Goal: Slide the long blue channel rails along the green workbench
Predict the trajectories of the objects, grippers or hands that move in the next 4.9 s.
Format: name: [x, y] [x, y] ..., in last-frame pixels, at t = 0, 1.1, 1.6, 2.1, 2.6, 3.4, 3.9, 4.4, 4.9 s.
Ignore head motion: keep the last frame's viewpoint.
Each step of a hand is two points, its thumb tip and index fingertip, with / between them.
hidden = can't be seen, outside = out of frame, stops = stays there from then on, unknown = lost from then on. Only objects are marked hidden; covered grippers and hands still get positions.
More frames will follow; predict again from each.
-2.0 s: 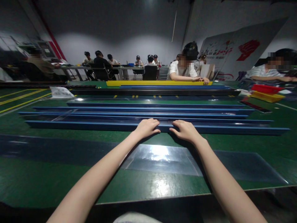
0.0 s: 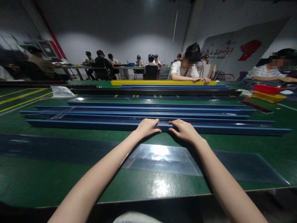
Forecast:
long blue channel rail: [159, 126] [159, 125] [159, 126] [159, 125] [159, 125] [164, 125] [164, 125] [165, 124] [167, 124]
left hand: [161, 131]/[156, 126] [160, 131]/[160, 126] [160, 132]/[157, 127] [161, 132]/[156, 126] [161, 131]/[155, 126] [153, 129]/[147, 125] stops

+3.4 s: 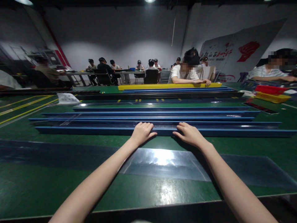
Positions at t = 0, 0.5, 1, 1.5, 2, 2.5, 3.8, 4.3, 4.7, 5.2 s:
long blue channel rail: [168, 129] [168, 129] [169, 128] [171, 128] [175, 129] stops
right hand: [174, 132]/[177, 133] [164, 131]/[168, 132] [161, 132]/[164, 132] [165, 131]/[168, 132] [172, 131]/[176, 133] [167, 133]/[168, 131] [166, 136]/[165, 130] stops

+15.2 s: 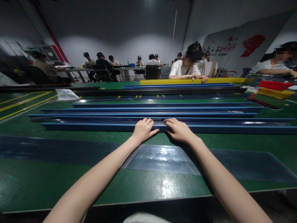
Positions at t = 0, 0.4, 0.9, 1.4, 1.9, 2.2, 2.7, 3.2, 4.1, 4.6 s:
long blue channel rail: [176, 126] [176, 126] [176, 126] [176, 126] [176, 126] [176, 126] [176, 126] [176, 126] [184, 126] [189, 126]
right hand: [167, 131]/[163, 126] [167, 131]/[164, 126] [167, 131]/[164, 126] [167, 131]/[163, 126] [167, 131]/[163, 126] [167, 131]/[164, 126] [164, 130]/[164, 126] [165, 128]/[167, 128] [175, 127]/[176, 128] [173, 127]/[177, 127]

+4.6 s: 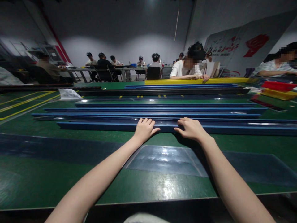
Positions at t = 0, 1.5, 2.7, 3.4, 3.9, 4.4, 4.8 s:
long blue channel rail: [191, 126] [198, 127] stops
right hand: [175, 128]/[179, 127] [177, 127]/[181, 128] [170, 129]/[171, 126] stops

